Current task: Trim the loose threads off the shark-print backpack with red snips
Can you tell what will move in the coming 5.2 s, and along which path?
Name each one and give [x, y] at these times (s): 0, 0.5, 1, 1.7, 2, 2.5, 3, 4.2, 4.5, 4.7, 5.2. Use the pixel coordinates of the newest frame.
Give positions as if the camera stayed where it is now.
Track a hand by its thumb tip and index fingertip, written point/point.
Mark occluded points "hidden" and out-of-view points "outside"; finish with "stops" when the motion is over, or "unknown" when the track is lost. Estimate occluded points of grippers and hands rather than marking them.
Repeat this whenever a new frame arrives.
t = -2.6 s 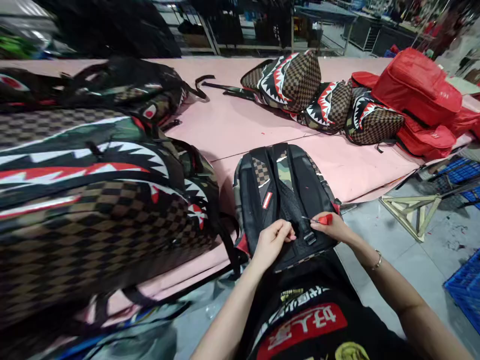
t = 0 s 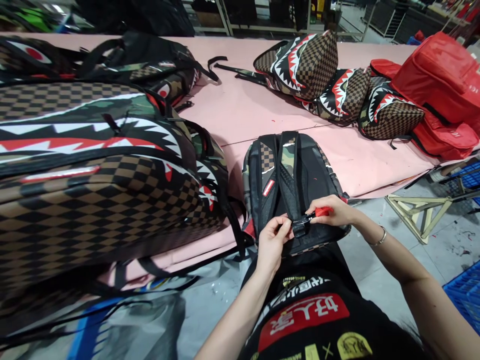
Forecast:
checkered shark-print backpack: [293, 190] [291, 190] [295, 191] [295, 192] [295, 191] [296, 192] [296, 192] [294, 192] [296, 191] [298, 191] [293, 201]
red thread snips: [320, 212] [330, 202] [310, 206] [314, 207] [329, 225] [320, 231] [316, 230] [357, 232] [349, 232] [354, 227] [367, 212]
left hand: [292, 222]/[290, 227] [283, 219]/[282, 225] [306, 233]/[287, 219] [287, 230]/[288, 223] [282, 226]/[285, 221] [285, 228]/[290, 222] [288, 229]/[292, 220] [308, 222]/[311, 226] [304, 223]/[305, 228] [306, 238]/[303, 253] [261, 212]/[249, 202]
right hand: [310, 223]/[307, 218] [316, 205]/[315, 204] [295, 211]/[305, 213] [302, 208]/[303, 206] [318, 224]/[318, 221] [312, 231]/[312, 225] [308, 232]/[306, 223] [346, 230]/[346, 227] [340, 230]/[341, 228] [346, 224]/[345, 222] [359, 207]/[359, 208]

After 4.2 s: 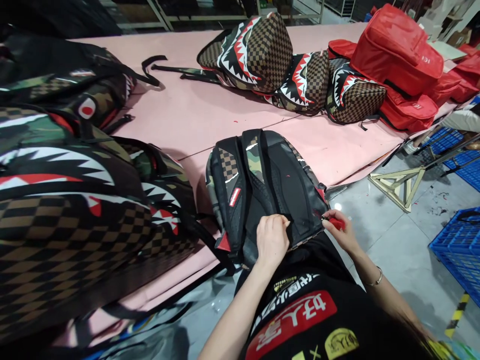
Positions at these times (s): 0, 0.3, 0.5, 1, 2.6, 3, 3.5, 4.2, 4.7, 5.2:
checkered shark-print backpack: [264, 195] [265, 195] [264, 194] [268, 204] [250, 166] [240, 170] [236, 162] [247, 167] [251, 169] [249, 165]
red thread snips: [335, 222] [328, 223] [332, 217] [343, 199] [346, 191] [323, 190] [337, 183] [330, 158] [341, 136] [327, 125]
left hand: [285, 223]/[288, 226] [279, 226]/[281, 231] [279, 242]/[280, 258] [232, 224]/[218, 216] [200, 215]/[180, 194] [179, 196]/[152, 176] [265, 104]/[271, 95] [250, 97]/[258, 120] [261, 84]/[262, 114] [277, 68]/[274, 85]
right hand: [324, 222]/[325, 219] [318, 224]/[320, 221] [323, 216]/[323, 214] [335, 196]/[336, 196] [332, 184]/[328, 173] [314, 182]/[314, 169] [328, 175]/[323, 169] [321, 149]/[312, 140] [329, 130]/[323, 123] [317, 122]/[313, 117]

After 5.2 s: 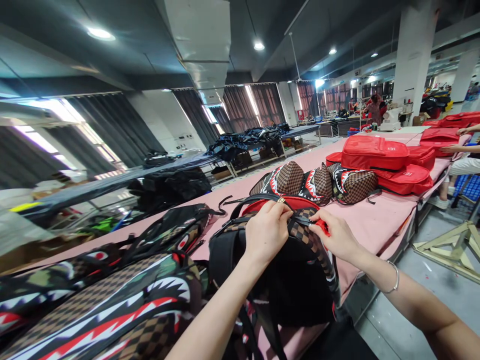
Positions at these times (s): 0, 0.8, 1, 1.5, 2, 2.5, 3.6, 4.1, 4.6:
checkered shark-print backpack: [279, 265] [278, 281] [278, 276] [275, 274] [270, 275] [265, 279] [273, 278] [265, 282] [260, 286]
red thread snips: [319, 225] [324, 243] [327, 205] [331, 209] [290, 245] [278, 250] [271, 252] [269, 252] [277, 246]
left hand: [288, 212]/[288, 217] [210, 238]/[222, 228] [242, 286]/[232, 262] [237, 265]/[238, 249] [233, 260]/[242, 249] [226, 258]/[234, 254] [243, 251]/[252, 247] [235, 259]/[242, 253] [203, 273]/[210, 277]
right hand: [313, 225]/[311, 223] [312, 242]/[307, 226] [314, 207]/[315, 200] [311, 211]/[312, 203] [280, 248]/[274, 233] [269, 252]/[269, 248] [271, 250]/[275, 250] [267, 251]/[272, 249] [267, 252]/[272, 248]

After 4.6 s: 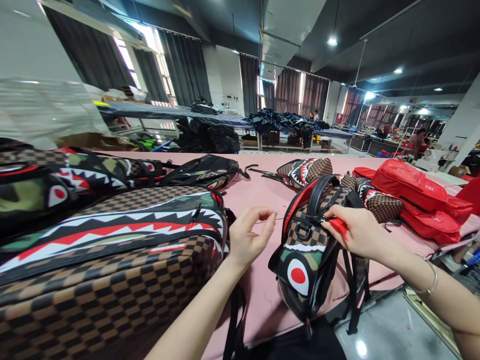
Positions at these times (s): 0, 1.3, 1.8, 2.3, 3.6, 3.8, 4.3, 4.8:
checkered shark-print backpack: [313, 250] [376, 248] [370, 248] [320, 274] [325, 274] [324, 273] [326, 271] [321, 280]
red thread snips: [336, 225] [467, 249] [467, 259] hidden [344, 341] [348, 336] [324, 355] [281, 351]
right hand: [328, 226]/[329, 225] [450, 232]/[444, 223] [460, 243]/[447, 240] unknown

